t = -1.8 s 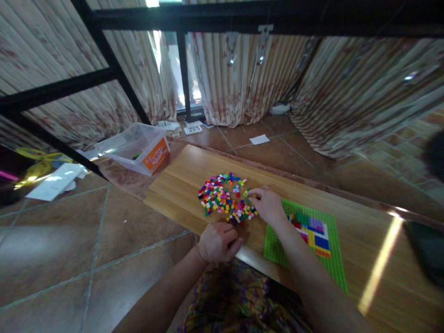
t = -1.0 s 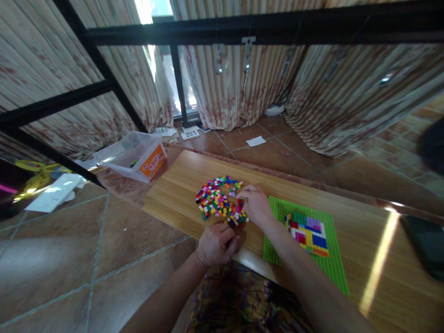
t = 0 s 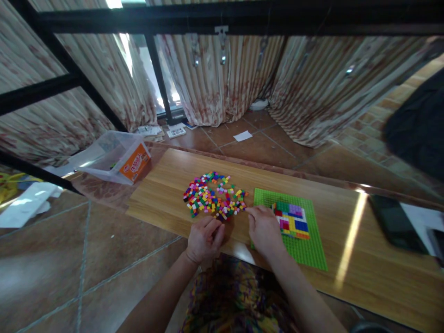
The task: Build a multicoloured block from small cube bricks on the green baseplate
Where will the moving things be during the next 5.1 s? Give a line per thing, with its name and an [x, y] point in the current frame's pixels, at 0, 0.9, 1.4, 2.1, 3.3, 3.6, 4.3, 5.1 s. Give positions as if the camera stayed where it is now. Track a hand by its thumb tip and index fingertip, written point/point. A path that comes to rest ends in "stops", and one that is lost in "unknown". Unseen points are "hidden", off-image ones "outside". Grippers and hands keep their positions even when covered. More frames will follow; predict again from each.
left hand: [222, 227]/[223, 231] [220, 225]/[223, 225] [203, 225]/[207, 221] [196, 220]/[199, 215] [209, 228]/[207, 211] [218, 233]/[217, 216] [228, 236]/[222, 225] [216, 218]/[217, 208]
right hand: [252, 215]/[243, 213] [233, 215]/[223, 209] [228, 213]/[221, 208] [227, 236]/[220, 228] [228, 234]/[221, 229] [224, 229]/[220, 225] [230, 237]/[230, 237] [237, 226]/[229, 228]

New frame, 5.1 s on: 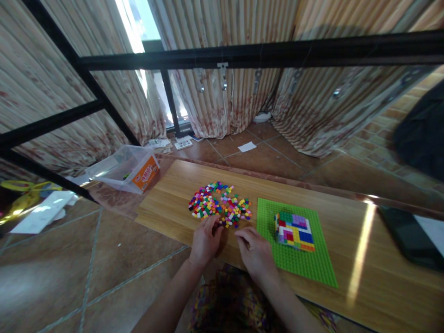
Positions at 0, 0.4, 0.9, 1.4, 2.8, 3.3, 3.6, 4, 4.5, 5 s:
small dark blue brick: hidden hidden hidden hidden [248, 234] [241, 246] [241, 248] [243, 247] [308, 235] [313, 215]
left hand: [220, 227]/[221, 218] [219, 206]/[223, 201] [219, 190]/[219, 187] [219, 194]/[220, 189] [249, 238]/[249, 238] [213, 217]/[217, 216] [213, 199]/[217, 195] [214, 200]/[219, 200] stops
right hand: [240, 236]/[233, 238] [235, 224]/[226, 222] [236, 225]/[229, 221] [236, 224]/[228, 223] [251, 234]/[248, 239] [243, 242]/[241, 245] [242, 242]/[240, 242] [246, 244]/[240, 244] [309, 241]/[306, 233] [315, 220]/[310, 215]

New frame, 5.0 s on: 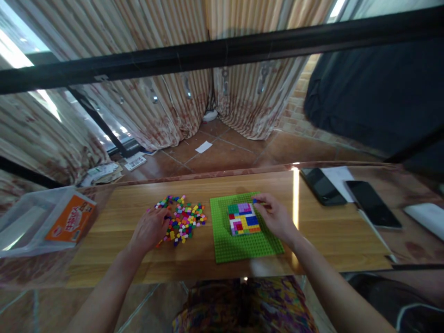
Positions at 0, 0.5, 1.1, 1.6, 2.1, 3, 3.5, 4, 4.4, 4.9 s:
small dark blue brick: [255, 201] [249, 205] [249, 202] [248, 204] [252, 206] [258, 211] [258, 208] [254, 207] [251, 206] [251, 206]
left hand: [168, 219]/[172, 219] [169, 220]/[172, 219] [169, 221]/[168, 220] [175, 221]/[174, 220] [220, 225]/[220, 223] [224, 226]/[225, 224] [221, 231]/[225, 229] [223, 232]/[228, 233] stops
right hand: [256, 204]/[253, 201] [251, 208]/[247, 203] [251, 202]/[247, 201] [249, 204]/[245, 205] [257, 212]/[253, 207] [261, 213]/[258, 212] [258, 212]/[259, 210] [258, 209]/[254, 207] [255, 207]/[251, 208] [255, 209]/[251, 208]

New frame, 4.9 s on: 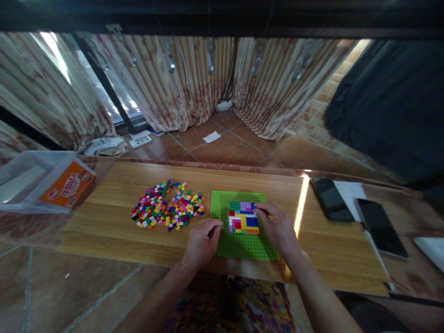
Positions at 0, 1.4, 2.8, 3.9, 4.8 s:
small dark blue brick: hidden hidden [251, 230] [252, 204] [252, 209]
left hand: [219, 227]/[224, 228] [161, 209]/[165, 205] [250, 234]/[253, 233] [251, 204]/[252, 205] [208, 205]/[213, 203]
right hand: [257, 209]/[253, 207] [263, 244]/[261, 234] [254, 234]/[250, 230] [253, 210]/[255, 206] [272, 216]/[271, 215]

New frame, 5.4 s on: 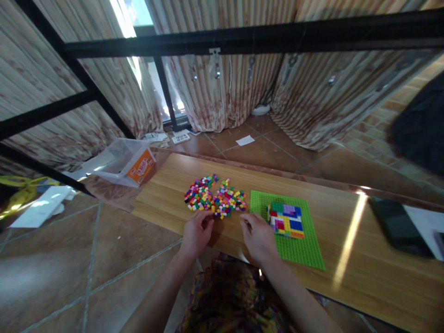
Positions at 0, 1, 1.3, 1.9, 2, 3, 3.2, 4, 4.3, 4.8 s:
small purple brick: hidden hidden hidden [217, 193] [218, 190] hidden hidden [291, 209] stops
left hand: [211, 221]/[215, 215] [216, 223]/[219, 216] [215, 222]/[219, 216] [217, 220]/[218, 215] [216, 220]/[218, 214] [275, 209]/[280, 203] [279, 208]/[284, 203] [286, 211]/[292, 209] stops
right hand: [244, 221]/[238, 220] [218, 199]/[214, 199] [224, 199]/[220, 201] [217, 193]/[217, 193] [218, 195]/[218, 195] [297, 210]/[291, 211] stops

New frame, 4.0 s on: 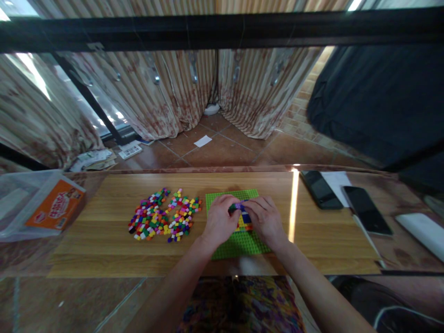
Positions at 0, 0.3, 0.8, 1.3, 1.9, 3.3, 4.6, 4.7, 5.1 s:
left hand: [237, 210]/[242, 206] [238, 209]/[243, 206] [239, 207]/[243, 207] [240, 204]/[243, 202] [224, 199]/[223, 191] [226, 248]/[218, 223] [235, 206]/[238, 199] [231, 211]/[229, 200] [179, 237]/[182, 226]
right hand: [247, 207]/[239, 206] [248, 207]/[242, 205] [247, 206]/[242, 205] [247, 204]/[245, 198] [261, 201]/[254, 198] [257, 209]/[248, 205] [244, 204]/[240, 199] [246, 203]/[243, 198] [202, 215]/[198, 215]

